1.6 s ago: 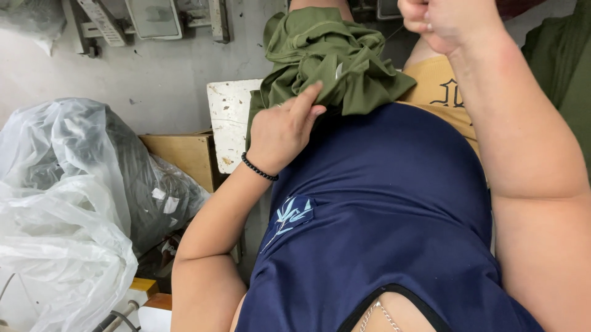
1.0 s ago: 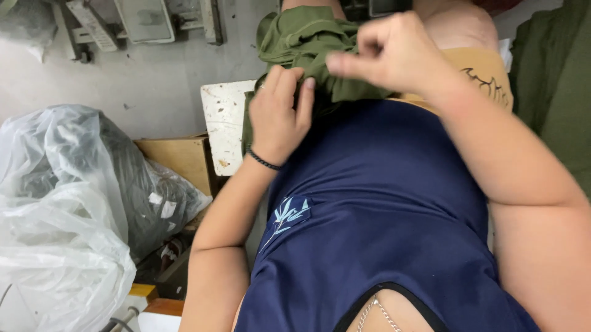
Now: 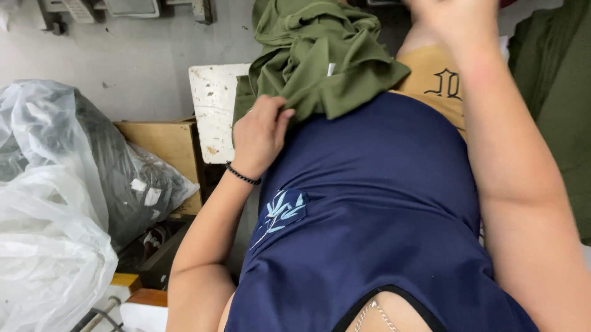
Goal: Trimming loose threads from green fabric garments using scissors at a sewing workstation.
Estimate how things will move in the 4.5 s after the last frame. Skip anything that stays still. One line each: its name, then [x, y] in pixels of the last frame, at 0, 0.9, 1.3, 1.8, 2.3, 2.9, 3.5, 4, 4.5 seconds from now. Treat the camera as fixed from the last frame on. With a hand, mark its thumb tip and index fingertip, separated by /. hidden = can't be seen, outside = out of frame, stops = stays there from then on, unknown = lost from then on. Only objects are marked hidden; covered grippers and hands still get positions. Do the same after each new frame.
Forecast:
black thread snips: [358, 49] [346, 92] [345, 105] [347, 107] [349, 106] [357, 114] [351, 108] [352, 109] [346, 96]
left hand: [291, 109]/[285, 103] [313, 103]/[317, 93] [315, 104]/[319, 94] [317, 106]/[319, 95] [318, 106]/[320, 97] [324, 106]/[322, 100] [321, 107]/[321, 102] [323, 109]/[324, 103] [329, 104]/[328, 101]
right hand: [393, 3]/[423, 27] [342, 101]/[332, 88] [337, 109]/[328, 90] [338, 110]/[330, 92] [339, 108]/[333, 91] [344, 101]/[342, 106] [344, 113]/[337, 94] [344, 113]/[338, 94] [349, 87]/[354, 111]

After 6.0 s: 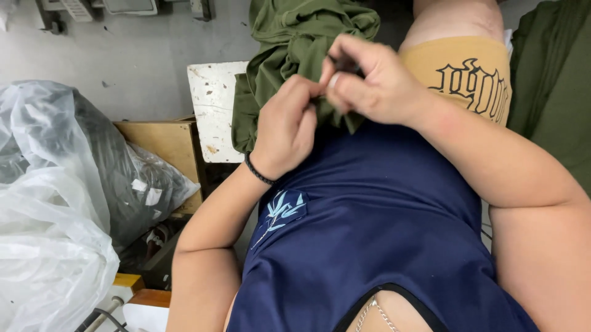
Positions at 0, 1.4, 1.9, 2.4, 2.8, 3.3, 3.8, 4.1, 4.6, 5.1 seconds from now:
olive green garment: [305, 51] [314, 55] [308, 61] [295, 67] [286, 63] [292, 55] [289, 51] [291, 56] [293, 62] [300, 69]
black thread snips: [345, 66] hidden hidden outside outside outside [431, 9] [405, 8] [419, 9] outside
left hand: [312, 111]/[324, 97] [310, 97]/[306, 102] [299, 99]/[290, 109] [296, 106]/[280, 115] [302, 103]/[285, 104] [342, 83]/[332, 82] [328, 75]/[321, 64] [331, 80]/[341, 69] [348, 94]/[335, 95] [321, 103]/[309, 107]

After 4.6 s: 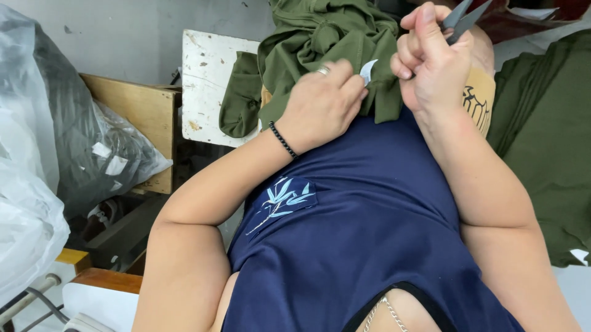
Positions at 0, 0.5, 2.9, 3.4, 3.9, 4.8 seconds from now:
olive green garment: [319, 48] [323, 57] [336, 60] [330, 71] [345, 71] [336, 63]
black thread snips: [457, 24] [462, 18] hidden hidden [542, 39] [361, 120]
left hand: [366, 92]/[352, 91] [337, 96]/[323, 97] [353, 120]/[354, 109] [345, 125]/[335, 119] [312, 111]/[306, 106] [328, 111]/[332, 108]
right hand: [428, 5]/[411, 28] outside/[423, 18] [382, 79]/[419, 77] outside/[517, 54] [460, 66]/[515, 47] [353, 122]/[349, 106]

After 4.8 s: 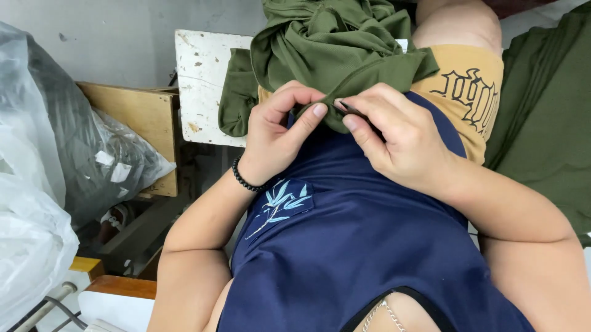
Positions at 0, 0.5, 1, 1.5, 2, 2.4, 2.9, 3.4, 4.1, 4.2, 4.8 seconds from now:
olive green garment: [328, 55] [326, 56] [328, 56] [329, 56] [341, 50] [331, 44] [335, 45] [338, 43] [336, 47] [339, 47] [327, 43]
black thread snips: [358, 114] [359, 116] [361, 117] [384, 93] [404, 72] [382, 80] [380, 95] [382, 95] [399, 96] [390, 101] [408, 59]
left hand: [323, 107]/[327, 102] [327, 112]/[330, 109] [331, 115]/[330, 111] [329, 113]/[332, 108] [302, 102]/[321, 57] [345, 87]/[342, 77] [341, 92]/[346, 81] [344, 93]/[347, 85] [355, 100]/[345, 96] [359, 100]/[349, 97] [344, 94]/[355, 90]
right hand: [349, 117]/[344, 100] [349, 119]/[346, 104] [351, 119]/[346, 108] [386, 90]/[363, 77] [374, 97]/[372, 83] [388, 84]/[376, 70] [367, 97]/[360, 77] [369, 94]/[365, 82] [379, 103]/[378, 85] [375, 102]/[373, 88] [377, 68]/[381, 73]

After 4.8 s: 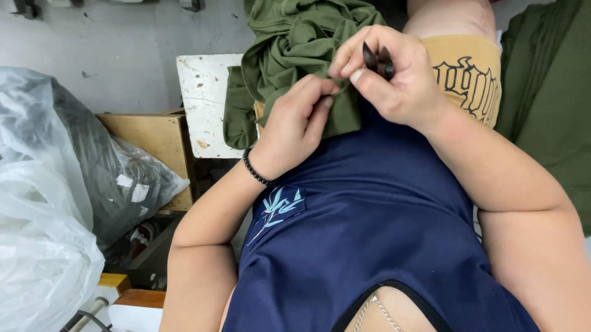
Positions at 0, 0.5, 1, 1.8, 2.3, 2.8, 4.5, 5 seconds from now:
olive green garment: [303, 55] [310, 57] [306, 38] [302, 35] [293, 68] [313, 58] [311, 59] [300, 50]
black thread snips: [379, 62] [414, 36] outside [386, 67] hidden hidden hidden [376, 70]
left hand: [325, 101]/[335, 96] [332, 112]/[327, 108] [346, 88]/[346, 70] [318, 81]/[315, 84] [336, 96]/[338, 77] [318, 94]/[301, 103] [278, 104]/[283, 94] [323, 94]/[325, 89]
right hand: [351, 74]/[355, 77] [379, 61]/[382, 61] [401, 9]/[400, 6] [363, 84]/[362, 84] unknown

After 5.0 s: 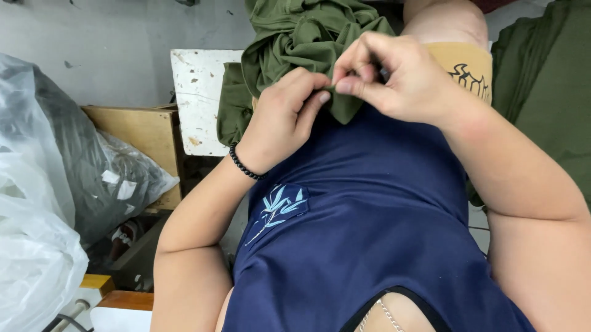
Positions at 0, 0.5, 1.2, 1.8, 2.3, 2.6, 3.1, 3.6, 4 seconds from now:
olive green garment: [305, 48] [319, 53] [320, 52] [326, 52] [330, 54] [330, 54] [329, 56] [328, 54] [320, 35]
black thread snips: [380, 72] [366, 97] [364, 108] [367, 116] [363, 115] [366, 118] [396, 107] [373, 117] [383, 52]
left hand: [326, 94]/[328, 88] [326, 97]/[329, 93] [326, 99]/[328, 93] [336, 100]/[340, 94] [336, 101]/[342, 99] [343, 103]/[349, 103] [350, 110]/[338, 107] [354, 110]/[342, 107] [330, 81]/[340, 76]
right hand: [338, 85]/[372, 79] [359, 98]/[347, 87] [352, 108]/[346, 88] [370, 93]/[348, 111] [361, 108]/[348, 108] [365, 100]/[352, 119] [371, 107]/[370, 97] [369, 109]/[366, 103] [357, 66]/[365, 77]

